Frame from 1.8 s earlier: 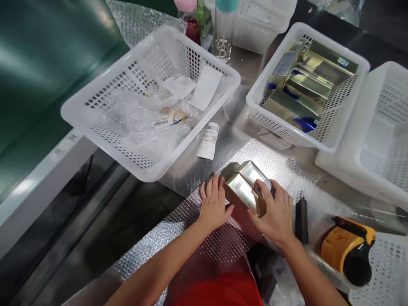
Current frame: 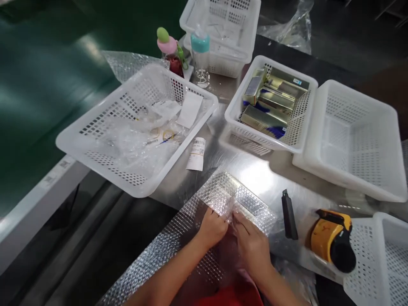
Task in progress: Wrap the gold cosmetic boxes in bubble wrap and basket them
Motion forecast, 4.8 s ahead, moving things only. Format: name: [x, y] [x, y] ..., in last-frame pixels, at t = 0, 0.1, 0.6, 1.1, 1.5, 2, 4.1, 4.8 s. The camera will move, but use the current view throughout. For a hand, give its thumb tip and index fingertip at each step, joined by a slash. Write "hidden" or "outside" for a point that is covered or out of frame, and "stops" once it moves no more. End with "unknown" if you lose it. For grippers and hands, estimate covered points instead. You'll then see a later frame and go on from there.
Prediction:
pair of gold cosmetic boxes: [236, 202] [235, 203] [234, 201] [230, 196] [227, 194] [229, 192] [241, 195] [232, 202]
long bubble wrap sheet: [182, 242] [179, 245] [175, 252] [175, 253] [167, 263] [175, 256] [171, 281] [160, 287]
left hand: [229, 219]/[236, 211] [226, 220]/[235, 211] [221, 213]/[221, 218] [226, 209]/[222, 217] [227, 213]/[221, 215] unknown
right hand: [239, 228]/[229, 221] [237, 227]/[227, 220] [234, 232]/[225, 216] [231, 211]/[240, 183] [233, 211]/[239, 183] [237, 207]/[240, 181] [253, 215]/[251, 189] [238, 222]/[244, 196]

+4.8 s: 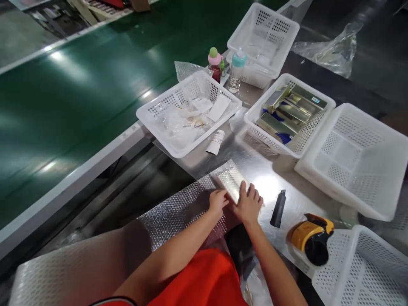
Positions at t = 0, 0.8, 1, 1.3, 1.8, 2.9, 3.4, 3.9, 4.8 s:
pair of gold cosmetic boxes: [235, 183] [245, 180] [240, 182] [230, 187] [261, 171] [232, 186] [251, 175] [250, 176] [255, 180]
long bubble wrap sheet: [175, 217] [167, 222] [163, 224] [159, 228] [171, 220] [160, 227] [173, 216] [178, 219] [178, 219]
left hand: [232, 188]/[229, 191] [216, 214]/[219, 203] [210, 219]/[213, 211] [199, 222]/[204, 214] [207, 228]/[215, 209] [207, 226]/[217, 211] [215, 214]/[225, 197] [216, 212]/[225, 198] [219, 195]/[221, 178]
right hand: [235, 199]/[245, 182] [245, 195]/[246, 180] [239, 195]/[238, 184] [224, 202]/[225, 185] [254, 182]/[265, 162] [228, 201]/[233, 181] [244, 188]/[251, 168] [250, 198]/[258, 179] [273, 216]/[277, 209]

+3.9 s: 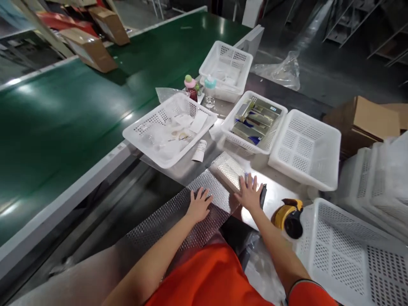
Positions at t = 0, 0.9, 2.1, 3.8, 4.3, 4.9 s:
pair of gold cosmetic boxes: [232, 173] [237, 176] [237, 176] [219, 177] [219, 183] [220, 184]
black utility knife: [262, 196] [256, 200] [249, 223] [261, 202] stops
yellow and black tape dispenser: [288, 218] [288, 218] [288, 218] [288, 218] [289, 219] [259, 216]
left hand: [207, 210]/[213, 197] [208, 195]/[208, 180] [207, 195]/[205, 177] unknown
right hand: [235, 193]/[239, 175] [253, 201]/[256, 195] [253, 226]/[251, 226] [214, 190]/[227, 178] [278, 220]/[289, 223] [261, 220]/[257, 221]

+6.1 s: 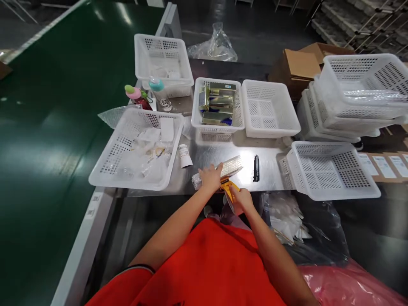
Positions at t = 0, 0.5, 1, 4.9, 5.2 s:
pair of gold cosmetic boxes: [219, 172] [217, 171] [231, 166] [268, 121] [268, 121]
yellow and black tape dispenser: [231, 194] [268, 193] [285, 166] [268, 165] [268, 165]
left hand: [220, 178]/[221, 163] [225, 171]/[223, 162] [240, 154]/[237, 153] [208, 217]/[213, 217] [214, 193]/[209, 177]
right hand: [231, 186]/[233, 195] [265, 185]/[269, 193] [260, 159]/[262, 156] [212, 147]/[214, 148] [221, 147]/[220, 143]

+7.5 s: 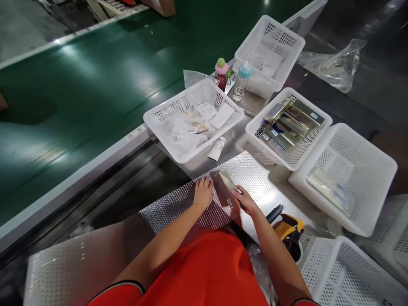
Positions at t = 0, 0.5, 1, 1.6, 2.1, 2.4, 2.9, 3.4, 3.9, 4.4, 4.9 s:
gold cosmetic box: [226, 189] [228, 187] [236, 185] [224, 186] [223, 186] [222, 187] [227, 194] [227, 194] [227, 194] [221, 185] [221, 183]
gold cosmetic box: [279, 110] [279, 110] [279, 110] [279, 110] [279, 110] [279, 110] [284, 112] [284, 120] [239, 186] [231, 179] [231, 178]
left hand: [212, 193]/[213, 181] [213, 194]/[213, 181] [210, 197]/[213, 181] [211, 197]/[213, 181] [210, 198]/[212, 181] [210, 198]/[213, 182] [202, 197]/[212, 185] [209, 195]/[213, 184] stops
right hand: [232, 192]/[233, 190] [234, 195]/[237, 186] [234, 193]/[240, 186] [226, 197]/[232, 186] [226, 194]/[231, 186] [226, 194]/[234, 185] [278, 117]/[282, 119] [288, 122]/[288, 123] [247, 193]/[244, 184] [224, 196]/[235, 175] [224, 194]/[232, 178]

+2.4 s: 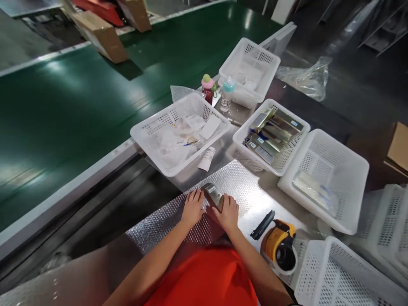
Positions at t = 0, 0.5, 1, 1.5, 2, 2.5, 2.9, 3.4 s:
gold cosmetic box: [214, 196] [218, 204] [218, 204] [218, 204] [212, 195] [212, 193] [212, 193] [210, 196]
gold cosmetic box: [263, 119] [267, 120] [267, 128] [230, 195] [222, 188] [222, 186] [222, 187] [219, 189]
right hand: [217, 204]/[224, 194] [261, 125]/[265, 127] [270, 130]/[270, 131] [238, 201]/[234, 192] [215, 206]/[225, 183] [215, 204]/[222, 186] [215, 204]/[222, 188] [212, 207]/[218, 191]

